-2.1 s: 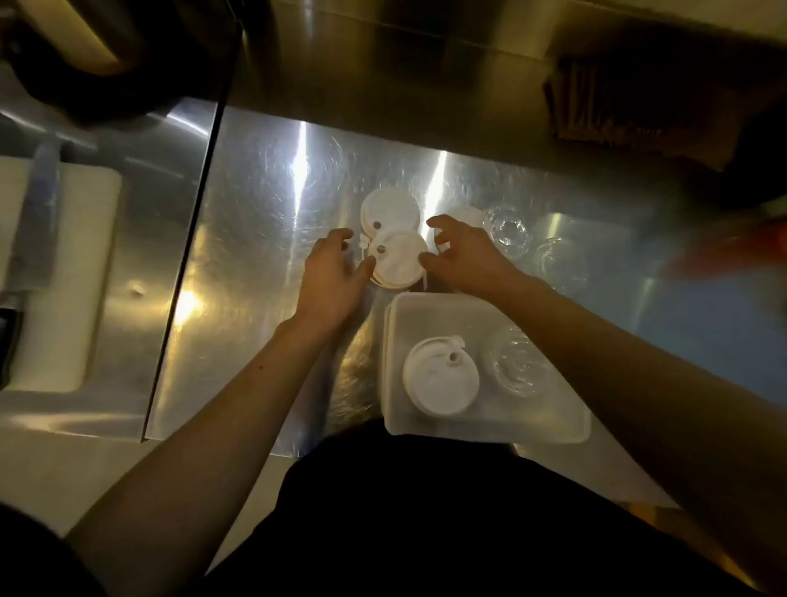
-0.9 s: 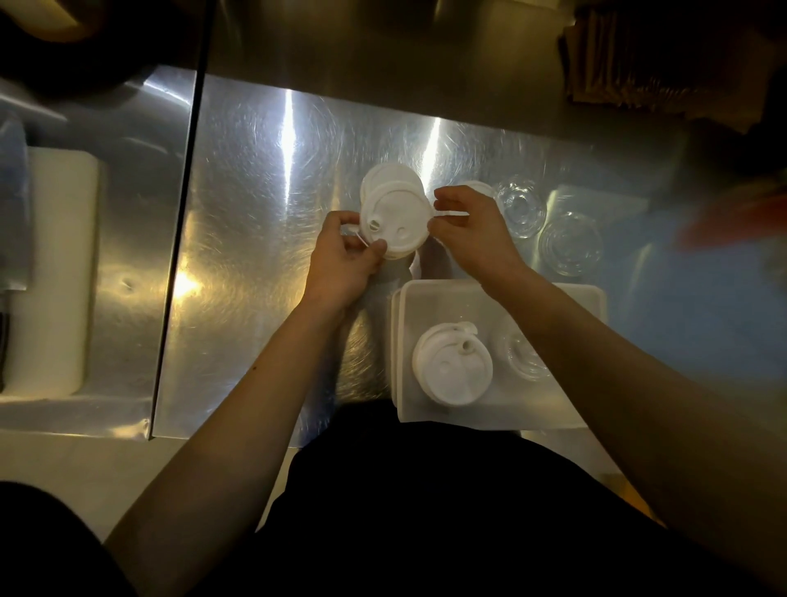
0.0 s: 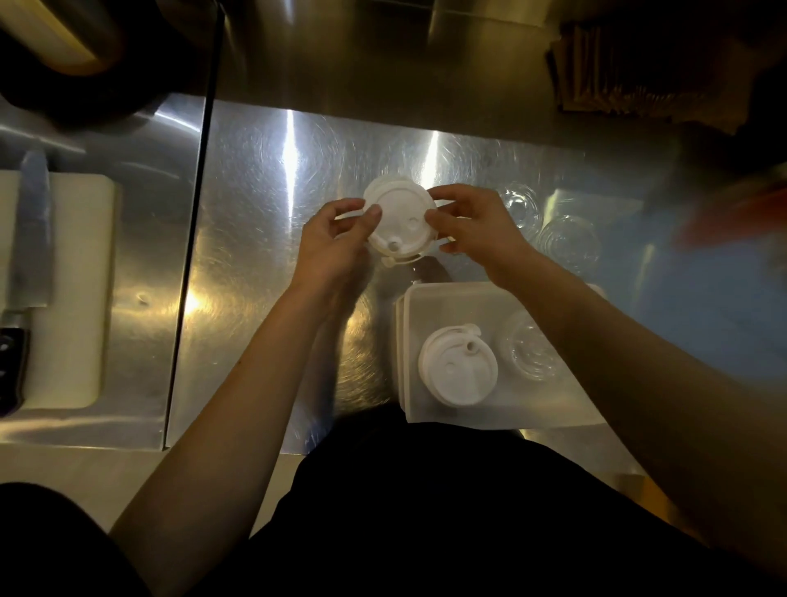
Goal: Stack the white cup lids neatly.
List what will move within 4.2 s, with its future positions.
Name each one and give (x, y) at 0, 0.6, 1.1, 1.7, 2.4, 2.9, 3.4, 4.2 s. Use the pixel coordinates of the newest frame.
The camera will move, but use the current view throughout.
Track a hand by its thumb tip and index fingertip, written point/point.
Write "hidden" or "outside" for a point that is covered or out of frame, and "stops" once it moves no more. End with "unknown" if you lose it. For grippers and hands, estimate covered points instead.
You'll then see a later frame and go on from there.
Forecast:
white cup lid: (401, 220) (396, 192) (387, 190) (391, 193) (390, 189) (392, 190) (394, 189) (383, 218)
left hand: (379, 211)/(366, 205) (371, 192)/(363, 183) (363, 190)/(358, 181) (367, 186)/(371, 189) (364, 175)/(367, 167) (371, 175)/(372, 167) (378, 167)/(376, 163) (362, 221)/(356, 212)
right hand: (428, 212)/(424, 194) (423, 189)/(431, 176) (413, 192)/(418, 180) (412, 197)/(420, 182) (402, 202)/(418, 189) (403, 201)/(420, 193) (400, 206)/(419, 192) (410, 222)/(408, 215)

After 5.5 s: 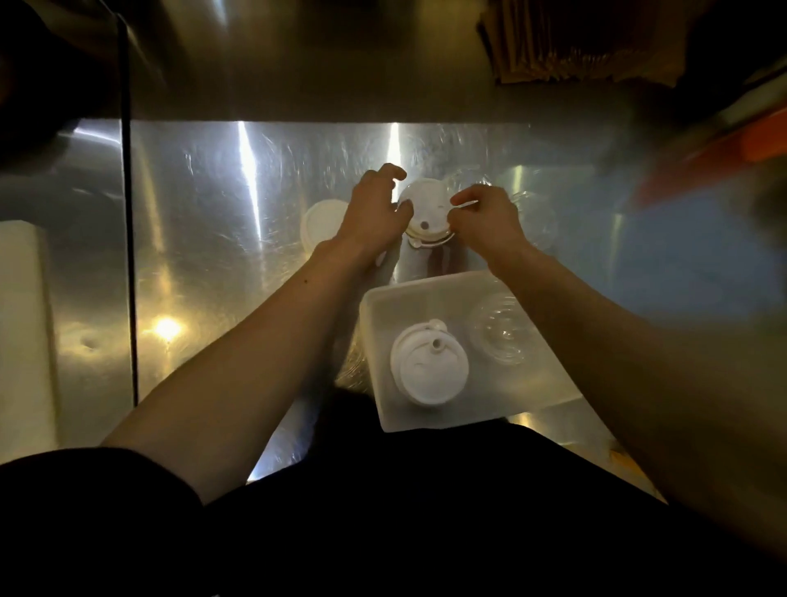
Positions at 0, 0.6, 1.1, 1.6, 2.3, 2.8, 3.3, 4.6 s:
white cup lid: (428, 209) (432, 210) (413, 205) (355, 203) (333, 226) (334, 230) (334, 235) (343, 239)
left hand: (411, 203)/(403, 176) (422, 213)/(406, 179) (400, 209)/(384, 175) (332, 203)/(315, 181) (328, 229)/(301, 211) (328, 235)/(302, 216) (330, 245)/(310, 223) (323, 224)/(307, 204)
right hand: (453, 214)/(453, 199) (454, 216)/(458, 197) (441, 213)/(445, 190) (384, 210)/(398, 183) (359, 229)/(364, 208) (358, 235)/(363, 213) (362, 244)/(360, 220) (393, 234)/(399, 203)

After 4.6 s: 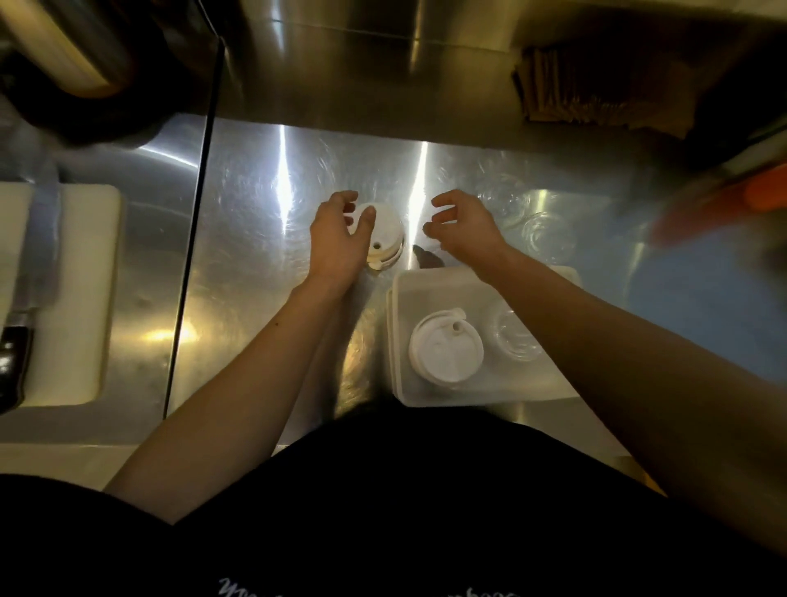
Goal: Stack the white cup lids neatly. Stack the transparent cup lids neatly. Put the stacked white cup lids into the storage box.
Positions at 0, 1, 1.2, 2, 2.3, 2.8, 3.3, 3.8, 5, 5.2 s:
transparent cup lid: (502, 197) (502, 197) (502, 197) (499, 197) (509, 191) (545, 225) (542, 239) (542, 239) (545, 232) (545, 232)
left hand: (368, 210)/(355, 194) (501, 199)/(480, 184) (499, 200)/(478, 185) (499, 197)/(477, 178) (508, 194)/(487, 173) (540, 228)/(530, 212) (539, 239)/(529, 224) (542, 232)/(527, 209) (372, 211)/(355, 198) (358, 219)/(339, 209)
right hand: (427, 226)/(434, 203) (557, 208)/(566, 185) (550, 203)/(557, 181) (526, 196)/(528, 178) (538, 200)/(543, 181) (583, 232)/(584, 215) (578, 250)/(575, 236) (582, 245)/(583, 229) (452, 209)/(459, 186) (426, 212)/(435, 192)

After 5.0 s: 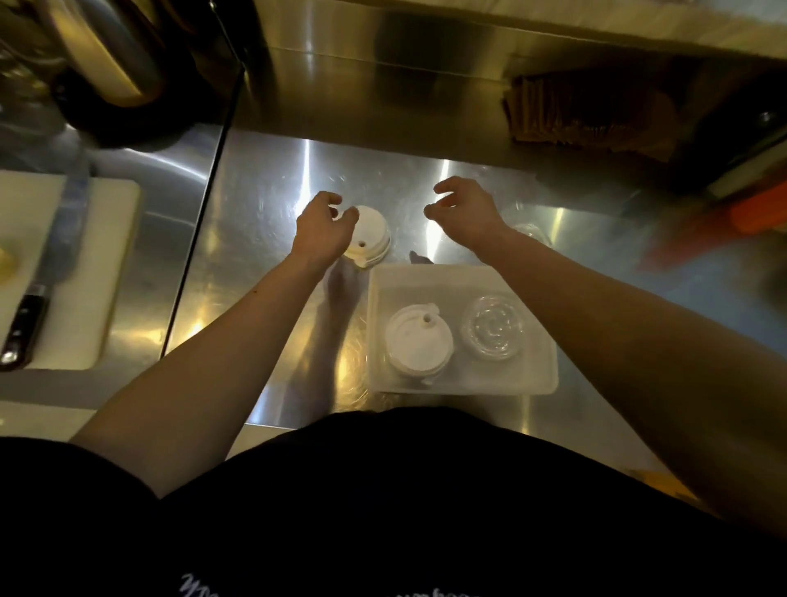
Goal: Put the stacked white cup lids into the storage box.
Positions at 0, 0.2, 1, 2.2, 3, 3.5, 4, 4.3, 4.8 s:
white cup lid: (366, 231) (366, 231) (361, 231) (406, 229) (422, 313) (424, 333) (419, 336) stops
left hand: (354, 207)/(341, 197) (342, 215)/(328, 207) (335, 226)/(339, 231) (373, 227)/(377, 222) (394, 310)/(395, 294) (400, 332)/(398, 318) (398, 336)/(394, 321) (401, 331)/(392, 305) (442, 272)/(434, 253)
right hand: (427, 208)/(437, 190) (405, 211)/(416, 196) (378, 225)/(393, 222) (433, 230)/(440, 221) (448, 318)/(454, 308) (446, 336)/(452, 325) (440, 341)/(449, 325) (447, 336)/(457, 318) (489, 288)/(498, 269)

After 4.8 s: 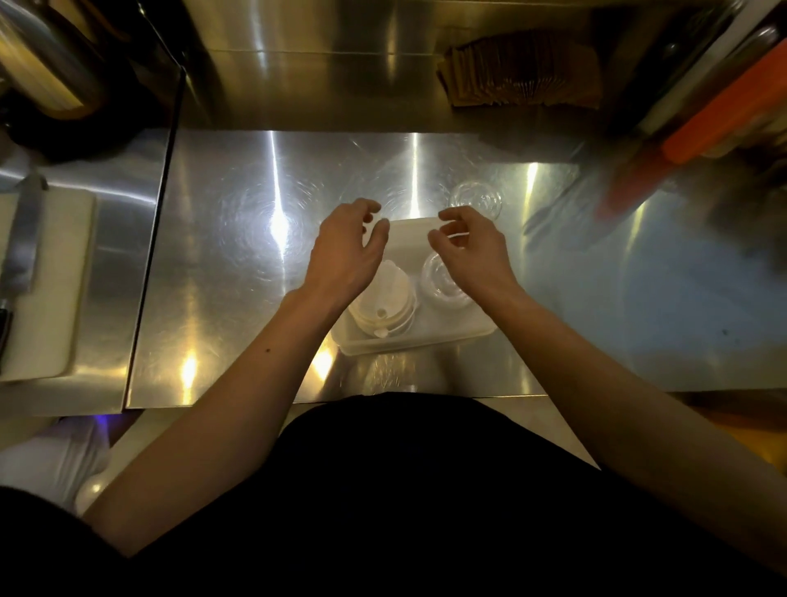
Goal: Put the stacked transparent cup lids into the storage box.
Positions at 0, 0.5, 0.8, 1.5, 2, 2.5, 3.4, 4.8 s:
transparent cup lid: (476, 202) (476, 202) (476, 202) (476, 202) (470, 204) (472, 177) (461, 234) (454, 273)
left hand: (385, 217)/(378, 203) (443, 173)/(431, 162) (452, 171)/(438, 164) (460, 190)/(457, 182) (448, 189)/(453, 187) (449, 161)/(448, 161) (431, 214)/(433, 208) (426, 248)/(439, 247)
right hand: (433, 228)/(441, 212) (487, 177)/(500, 163) (506, 171)/(517, 161) (498, 198)/(505, 195) (494, 203)/(495, 201) (502, 184)/(502, 173) (495, 251)/(496, 233) (473, 286)/(487, 270)

